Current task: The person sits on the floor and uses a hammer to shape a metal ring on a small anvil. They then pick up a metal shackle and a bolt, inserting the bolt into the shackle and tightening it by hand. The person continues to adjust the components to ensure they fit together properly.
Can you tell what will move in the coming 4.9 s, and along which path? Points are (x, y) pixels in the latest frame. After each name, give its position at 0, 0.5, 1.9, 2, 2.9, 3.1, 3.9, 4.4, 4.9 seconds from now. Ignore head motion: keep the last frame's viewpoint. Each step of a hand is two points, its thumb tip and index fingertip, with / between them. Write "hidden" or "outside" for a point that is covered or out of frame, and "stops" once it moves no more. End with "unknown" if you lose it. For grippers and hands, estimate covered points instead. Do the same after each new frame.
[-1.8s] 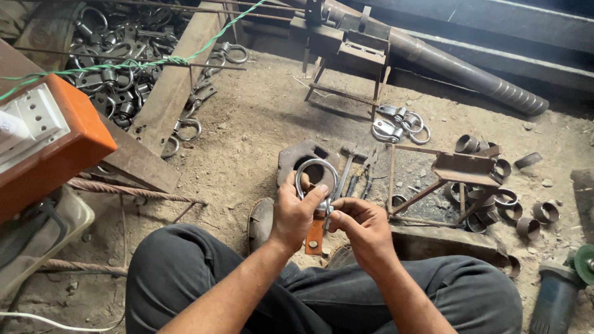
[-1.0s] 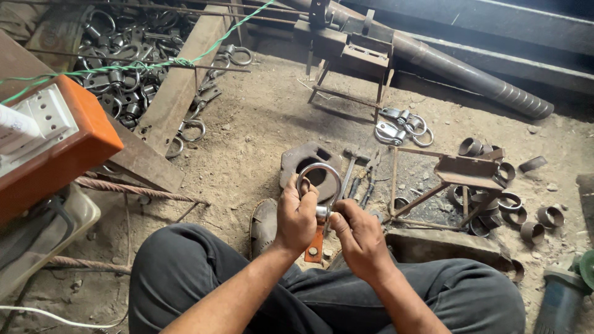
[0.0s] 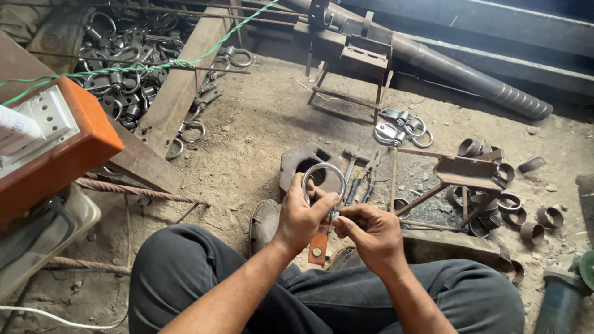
small steel nut: (335, 215) (332, 216) (332, 212) (332, 213) (341, 205) (341, 205) (340, 207) (332, 213) (331, 214)
left hand: (330, 194)/(318, 189) (311, 191)/(314, 188) (308, 190)/(313, 188) (308, 190)/(312, 187) (310, 189)/(310, 185) stops
right hand: (339, 218)/(337, 216) (337, 215)/(334, 216) (335, 222)/(335, 210) (334, 220)/(335, 211) (353, 209)/(345, 198) (352, 210)/(344, 199) (349, 212)/(344, 202) (336, 222)/(340, 204) (334, 222)/(345, 192)

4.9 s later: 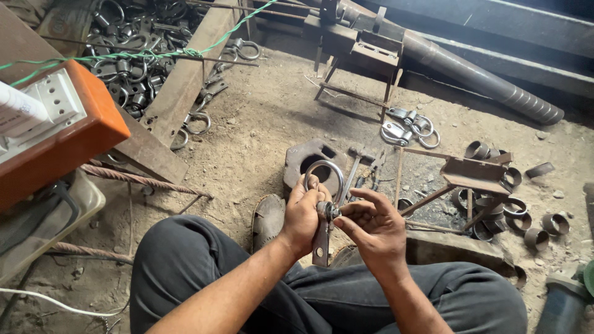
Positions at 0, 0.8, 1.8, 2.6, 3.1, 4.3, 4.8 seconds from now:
left hand: (318, 187)/(317, 185) (320, 190)/(319, 184) (314, 189)/(318, 191) (319, 190)/(321, 193) (312, 188)/(316, 186) (316, 187)/(317, 191) (342, 201)/(322, 188)
right hand: (339, 221)/(351, 191) (342, 221)/(350, 195) (347, 214)/(340, 212) (344, 210)/(345, 224) (338, 218)/(338, 210) (338, 220)/(341, 216) (343, 222)/(342, 215)

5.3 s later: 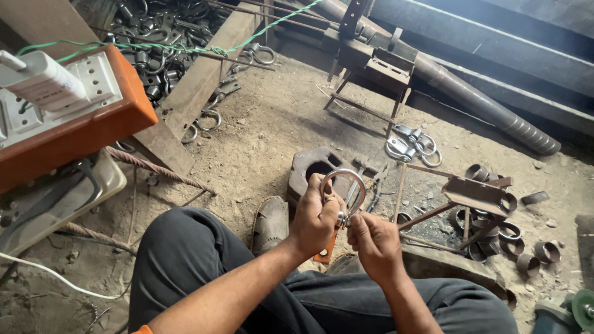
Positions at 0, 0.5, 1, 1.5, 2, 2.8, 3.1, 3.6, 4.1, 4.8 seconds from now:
steel ring shackle with flat plate: (337, 214) (336, 213) (335, 214) (331, 203) (314, 189) (323, 203) (322, 205) (325, 205) (310, 214) (298, 235)
small steel nut: (349, 220) (348, 219) (345, 219) (342, 209) (326, 191) (323, 213) (322, 216) (327, 216) hidden hidden
metal-handled hammer: (353, 186) (353, 186) (353, 186) (353, 186) (353, 186) (371, 183) (372, 184) (365, 184) (369, 199) (369, 199)
dark open-ended wrench: hidden hidden hidden hidden hidden hidden hidden hidden (398, 204) (344, 265)
left hand: (333, 196)/(331, 193) (329, 195)/(328, 192) (328, 196)/(328, 193) (324, 189)/(326, 183) (305, 171)/(308, 162) (320, 169)/(328, 176) (316, 168)/(326, 181) (338, 183)/(333, 174) (302, 170)/(317, 185) (264, 176)/(313, 200)
right hand: (354, 216)/(351, 234) (352, 218)/(349, 230) (347, 223)/(350, 230) (385, 196)/(371, 209) (337, 223)/(354, 228) (352, 206)/(356, 199) (347, 206)/(354, 200) (345, 205)/(352, 202) (412, 186)/(408, 186) (321, 270)/(317, 271)

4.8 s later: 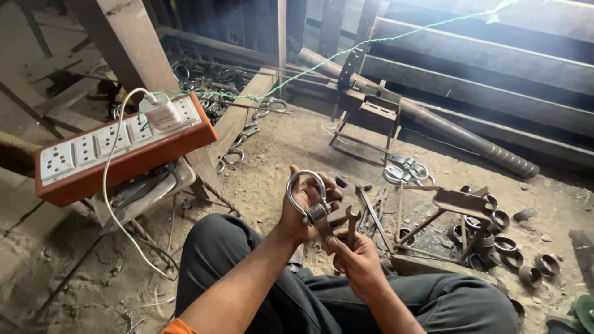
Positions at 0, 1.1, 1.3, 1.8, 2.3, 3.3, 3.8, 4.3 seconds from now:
steel ring shackle with flat plate: (316, 210) (332, 212) (330, 205) (331, 205) (332, 197) (316, 202) (328, 199) (328, 195)
dark open-ended wrench: (351, 234) (358, 221) (351, 220) (346, 223) (359, 217) (349, 217) (342, 214) (358, 206)
left hand: (290, 166)/(325, 180) (333, 185)/(338, 199) (324, 180)/(330, 191) (326, 184)/(326, 188) (324, 178)/(328, 179) (312, 178)/(321, 184) (326, 176)/(331, 179) (325, 173)/(332, 177)
right hand: (334, 238)/(331, 241) (353, 221)/(353, 211) (351, 221)/(344, 219) (350, 225)/(335, 231) (360, 222)/(354, 230) (345, 220)/(343, 210) (343, 216)/(336, 216) (352, 210)/(353, 200)

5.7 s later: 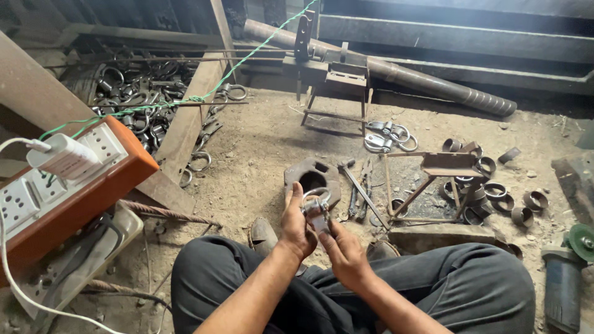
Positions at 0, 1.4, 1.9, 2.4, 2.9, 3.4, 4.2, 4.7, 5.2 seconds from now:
steel ring shackle with flat plate: (316, 210) (315, 218) (311, 214) (311, 225) (313, 221) (310, 221) (308, 216) (356, 201) (384, 187)
dark open-ended wrench: hidden (329, 234) (324, 247) (333, 235) (322, 254) (331, 235) hidden hidden (410, 182)
left hand: (294, 185)/(316, 191) (285, 183)/(298, 201) (294, 187)/(299, 208) (301, 178)/(306, 194) (301, 182)/(302, 203) (299, 177)/(300, 195) (293, 177)/(296, 195) (317, 174)/(338, 189) (332, 225)/(332, 230)
right hand: (324, 234)/(319, 232) (323, 228)/(328, 234) (326, 236)/(318, 248) (328, 236)/(339, 241) (326, 237)/(320, 255) (327, 237)/(341, 243) (321, 236)/(328, 245) (365, 196)/(357, 203) (396, 181)/(388, 186)

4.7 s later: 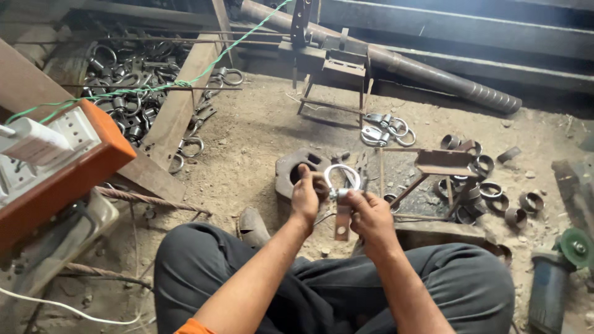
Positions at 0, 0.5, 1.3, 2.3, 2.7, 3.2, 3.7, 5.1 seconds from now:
steel ring shackle with flat plate: (343, 197) (373, 183) (394, 189) (349, 202) (342, 199) (330, 204) (322, 210) (315, 204)
dark open-ended wrench: hidden (400, 180) (419, 185) (375, 201) (361, 210) (346, 217) hidden (310, 238)
slim steel wrench: (324, 218) hidden hidden (329, 219) (324, 217) (321, 231) (316, 241) hidden
left hand: (305, 166)/(327, 183) (321, 218)/(321, 223) (337, 221)/(331, 214) (332, 215)/(347, 209) (321, 206)/(336, 200) (311, 202)/(332, 205) (309, 202)/(326, 204) (300, 190)/(307, 202)
right hand: (352, 193)/(343, 199) (385, 178)/(377, 183) (412, 181)/(399, 187) (362, 202)/(351, 205) (343, 207)/(339, 206) (326, 213)/(332, 204) (312, 221)/(322, 218) (314, 234)/(307, 245)

